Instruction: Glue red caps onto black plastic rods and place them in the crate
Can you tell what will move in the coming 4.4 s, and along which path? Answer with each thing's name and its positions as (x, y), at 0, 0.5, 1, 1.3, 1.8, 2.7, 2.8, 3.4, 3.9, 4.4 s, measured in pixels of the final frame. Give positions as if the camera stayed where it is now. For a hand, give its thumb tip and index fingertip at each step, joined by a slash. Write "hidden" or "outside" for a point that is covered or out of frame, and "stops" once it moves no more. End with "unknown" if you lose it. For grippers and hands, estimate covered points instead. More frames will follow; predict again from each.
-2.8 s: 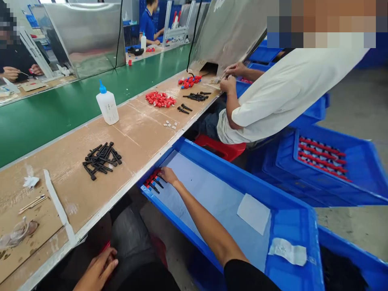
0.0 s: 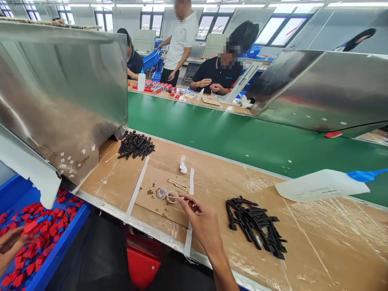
red cap with blue joint: hidden (138, 204) (132, 205) (145, 207) (156, 206) (122, 186) stops
black plastic rod: hidden hidden hidden hidden hidden hidden hidden (222, 226) (163, 217) (161, 211)
right hand: (181, 199)/(178, 195) (180, 199)/(178, 196) (181, 197)/(179, 196) (182, 198)/(181, 195) (186, 199)/(185, 197) (188, 202)/(191, 194) (211, 210)/(214, 203) (232, 243)/(231, 234) (189, 204)/(188, 198) (182, 195)/(179, 192)

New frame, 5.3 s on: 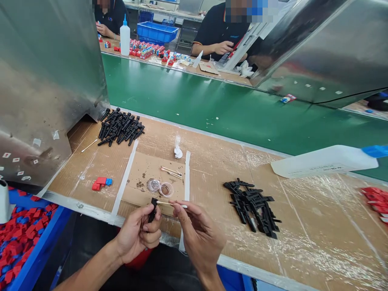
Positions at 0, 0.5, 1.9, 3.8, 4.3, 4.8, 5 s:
red cap with blue joint: (101, 184) (101, 184) (101, 184) hidden (107, 218) (139, 237) (143, 238)
wooden cotton swab: (171, 205) (169, 204) (178, 199) (170, 186) stops
black plastic rod: (152, 210) (152, 210) (150, 212) (179, 255) (159, 254) (142, 246) (142, 246)
right hand: (177, 209)/(175, 203) (174, 210)/(173, 204) (182, 202)/(182, 197) (191, 254)/(181, 232) (167, 249)/(163, 228) (146, 242)/(147, 226) (145, 243)/(146, 227)

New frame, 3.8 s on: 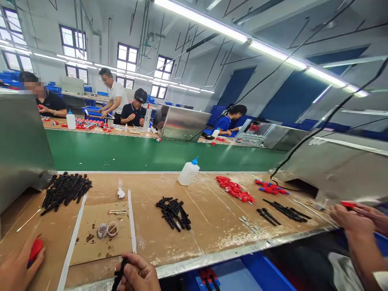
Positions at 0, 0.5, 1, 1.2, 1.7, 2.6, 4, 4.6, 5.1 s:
red cap with blue joint: hidden (55, 260) (81, 262) (84, 262) (99, 276) (128, 282) (223, 272) (220, 272) hidden
black plastic rod: (119, 275) (97, 285) (85, 286) (85, 287) (94, 290) outside hidden (223, 283) hidden
right hand: (123, 265)/(121, 257) (106, 270)/(107, 261) (91, 277)/(94, 267) (90, 279)/(93, 269) outside/(101, 263) outside/(129, 264) (219, 267)/(220, 266) (231, 262)/(235, 261) (189, 228)/(189, 226)

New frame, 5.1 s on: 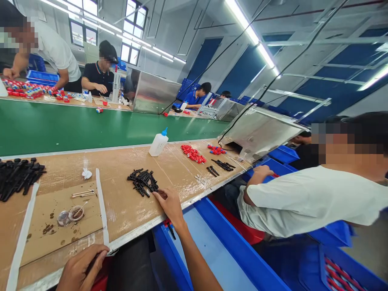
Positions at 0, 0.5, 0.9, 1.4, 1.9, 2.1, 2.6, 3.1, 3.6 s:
wooden cotton swab: (81, 209) (81, 209) (81, 209) (81, 209) (83, 209) (89, 208) (92, 208) (88, 225) (86, 227)
black plastic rod: (160, 192) (159, 188) (135, 214) (69, 253) (65, 246) stops
right hand: (157, 193)/(157, 191) (156, 185)/(156, 183) (145, 215)/(145, 204) (91, 212)/(91, 202) (80, 212)/(79, 209) (91, 207)/(92, 204) (93, 208)/(95, 205) (89, 226)/(88, 222) (87, 227)/(85, 224)

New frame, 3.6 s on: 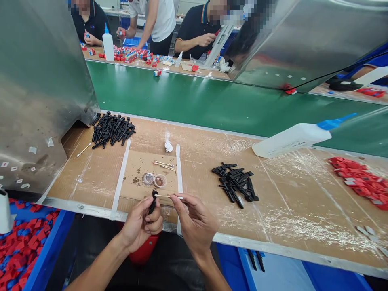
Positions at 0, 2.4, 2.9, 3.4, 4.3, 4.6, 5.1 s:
wooden cotton swab: (169, 196) (165, 181) stops
black plastic rod: (153, 202) hidden hidden (165, 248) (155, 239) (153, 240) hidden
red cap with blue joint: hidden hidden (3, 269) (118, 227) (148, 216) (153, 220) (160, 228)

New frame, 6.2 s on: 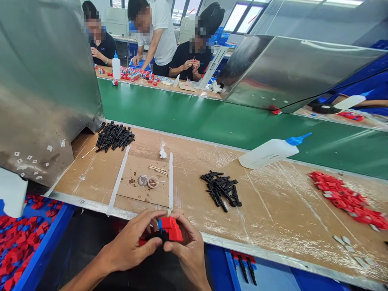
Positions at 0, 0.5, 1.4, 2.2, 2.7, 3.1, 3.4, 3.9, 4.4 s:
wooden cotton swab: (158, 183) (158, 183) (158, 183) (158, 183) (158, 183) (158, 183) (158, 183) (159, 182) (167, 184)
black plastic rod: (153, 235) (164, 237) (272, 277) (264, 272) (264, 272) (264, 272) (264, 272) hidden hidden
red cap with blue joint: (170, 228) (177, 234) (316, 287) (264, 261) (264, 261) (264, 261) (264, 261) hidden hidden
black plastic rod: hidden hidden hidden hidden (240, 191) (201, 228) (166, 220) (145, 200) (144, 198)
left hand: (161, 239)/(168, 212) (164, 242)/(175, 221) (176, 254)/(181, 251) unknown
right hand: (163, 246)/(169, 220) (167, 245)/(171, 219) (297, 281)/(305, 269) (321, 273)/(326, 274) (242, 197)/(236, 193) (216, 236)/(213, 216) (174, 222)/(169, 204) (158, 181)/(156, 180) (170, 183)/(172, 182)

